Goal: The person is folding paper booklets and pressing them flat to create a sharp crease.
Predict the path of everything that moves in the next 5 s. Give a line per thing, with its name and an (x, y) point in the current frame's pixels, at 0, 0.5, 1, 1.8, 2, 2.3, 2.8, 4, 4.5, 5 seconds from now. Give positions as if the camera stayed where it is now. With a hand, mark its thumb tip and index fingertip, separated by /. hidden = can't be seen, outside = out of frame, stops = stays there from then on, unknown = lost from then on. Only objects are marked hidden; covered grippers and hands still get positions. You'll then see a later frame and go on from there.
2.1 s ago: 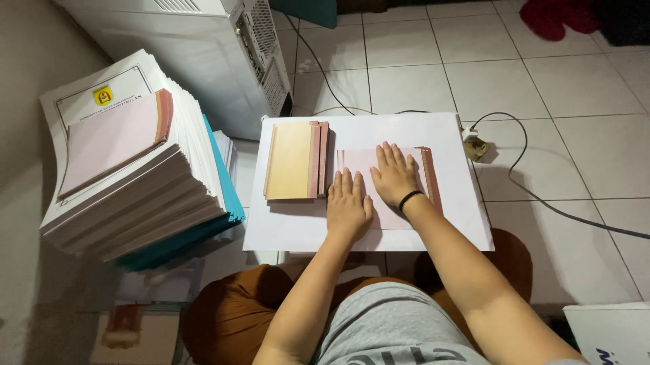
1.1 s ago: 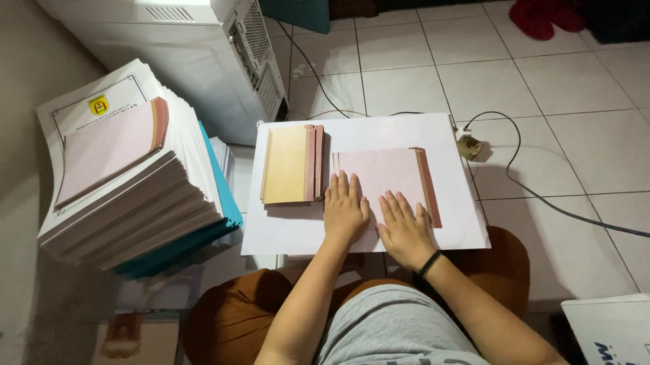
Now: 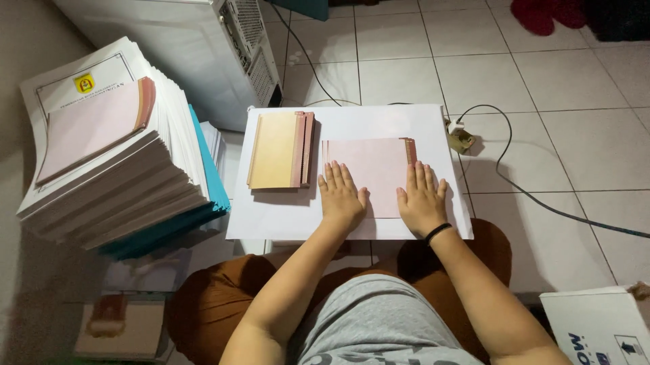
left hand: (365, 188)/(342, 167) (392, 166)/(376, 143) (352, 206)/(337, 181) (394, 188)/(380, 161) (371, 213)/(359, 184) (351, 213)/(333, 186) (386, 156)/(369, 135) (385, 162)/(370, 140) (374, 211)/(365, 183) (377, 214)/(361, 186)

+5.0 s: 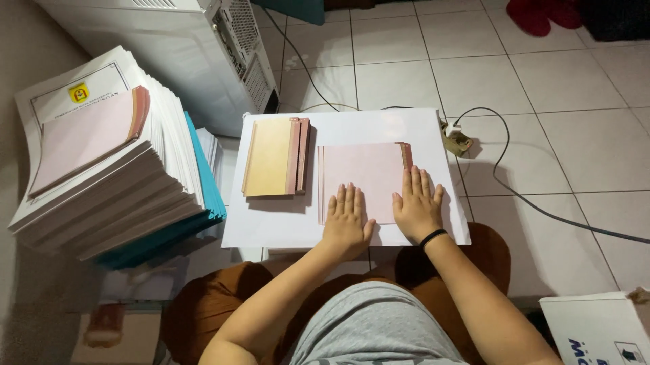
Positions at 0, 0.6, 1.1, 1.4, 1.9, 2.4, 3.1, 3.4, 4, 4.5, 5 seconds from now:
yellow and pink paper booklet: (272, 157) (272, 157) (272, 157) (272, 157) (272, 157) (272, 157) (272, 157) (272, 157) (272, 157) (272, 157) (281, 178)
left hand: (374, 219)/(357, 191) (385, 185)/(369, 160) (342, 221)/(326, 193) (383, 206)/(369, 178) (386, 183)/(372, 159) (353, 227)/(335, 199) (378, 187)/(364, 162) (354, 204)/(335, 179) (354, 207)/(344, 182) (352, 210)/(334, 188) (294, 213)/(295, 207)
right hand: (396, 194)/(407, 172) (395, 195)/(406, 173) (397, 195)/(407, 173) (396, 195)/(406, 173) (396, 195)/(407, 173) (397, 195)/(407, 173) (395, 195)/(406, 174) (389, 194)/(407, 174) (385, 199)/(402, 178) (363, 210)/(379, 187) (335, 211)/(332, 203)

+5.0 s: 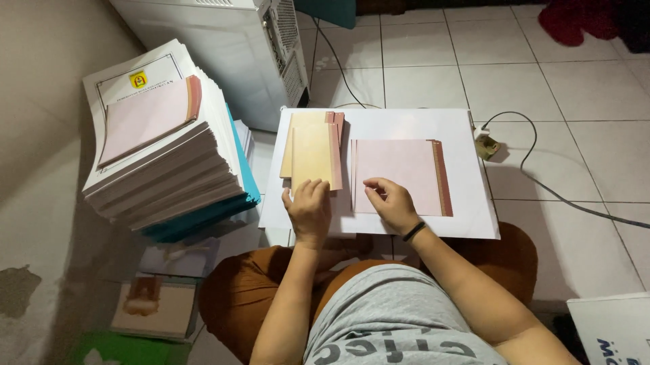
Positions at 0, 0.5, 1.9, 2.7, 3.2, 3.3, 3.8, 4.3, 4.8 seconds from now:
yellow and pink paper booklet: (316, 157) (377, 163) (396, 166) stops
left hand: (326, 190)/(328, 184) (389, 205)/(368, 182) (385, 180)/(376, 156) (378, 180)/(374, 157) stops
right hand: (365, 190)/(362, 184) (385, 185)/(380, 179) (400, 168)/(398, 150) (422, 221)/(430, 195) (385, 178)/(390, 158) (384, 156)/(391, 138) (398, 212)/(398, 187) (391, 203)/(392, 180) (383, 167)/(390, 147)

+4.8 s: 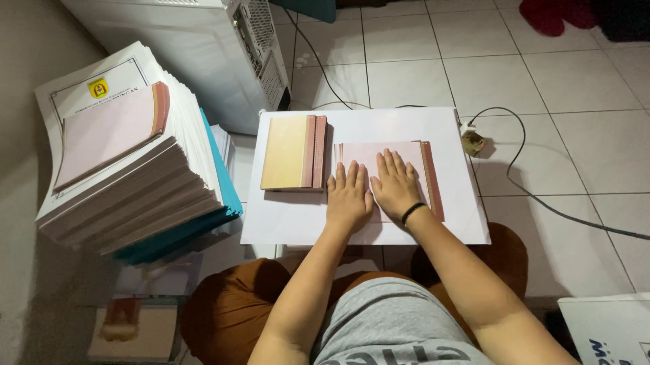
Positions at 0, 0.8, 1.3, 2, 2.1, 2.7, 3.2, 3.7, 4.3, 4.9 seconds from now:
right hand: (373, 179)/(380, 157) (380, 206)/(381, 180) (375, 182)/(381, 159) (386, 222)/(390, 196) (378, 196)/(382, 174) (382, 212)/(383, 185) (401, 227)/(408, 200) (374, 159)/(381, 140) (422, 216)/(432, 192) (372, 156)/(380, 137)

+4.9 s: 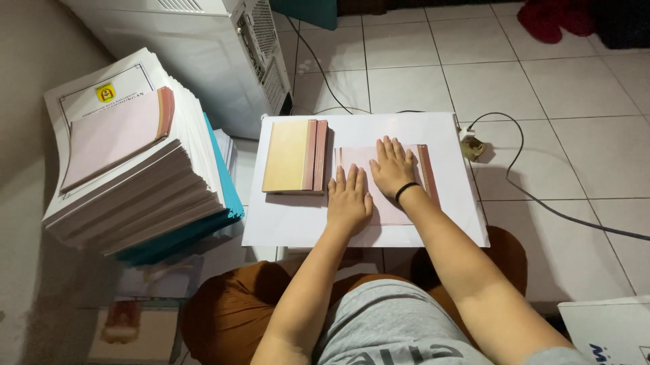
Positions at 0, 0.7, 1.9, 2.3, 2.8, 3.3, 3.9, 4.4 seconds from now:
left hand: (368, 196)/(361, 171) (370, 194)/(357, 170) (368, 220)/(352, 193) (396, 165)/(380, 143) (379, 213)/(366, 185) (394, 197)/(378, 171) (400, 213)/(391, 184) (374, 226)/(356, 198)
right hand: (372, 160)/(379, 142) (414, 198)/(424, 177) stops

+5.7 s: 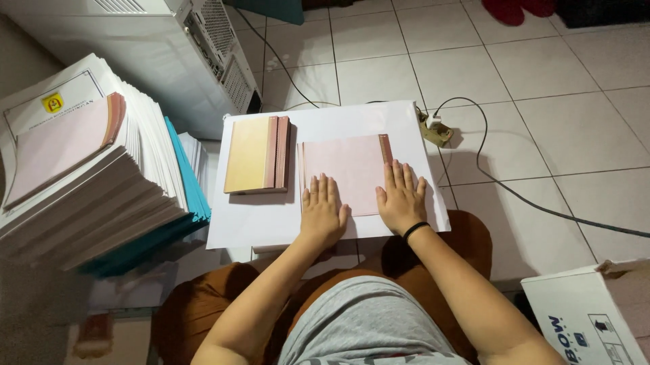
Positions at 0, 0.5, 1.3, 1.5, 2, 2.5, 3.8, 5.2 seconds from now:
yellow and pink paper booklet: (252, 154) (252, 154) (252, 154) (252, 154) (252, 154) (252, 154) (252, 154) (262, 163)
left hand: (345, 204)/(330, 180) (366, 157)/(348, 137) (356, 210)/(342, 182) (364, 172)/(350, 150) (369, 208)/(357, 180) (358, 217)/(343, 190) (342, 197)/(317, 176) (307, 204)/(278, 186)
right hand: (379, 188)/(387, 166) (380, 189)/(387, 168) (380, 189)/(388, 168) (380, 189)/(388, 169) (380, 189)/(388, 168) (379, 189)/(387, 167) (380, 191)/(392, 172) (319, 200)/(320, 185)

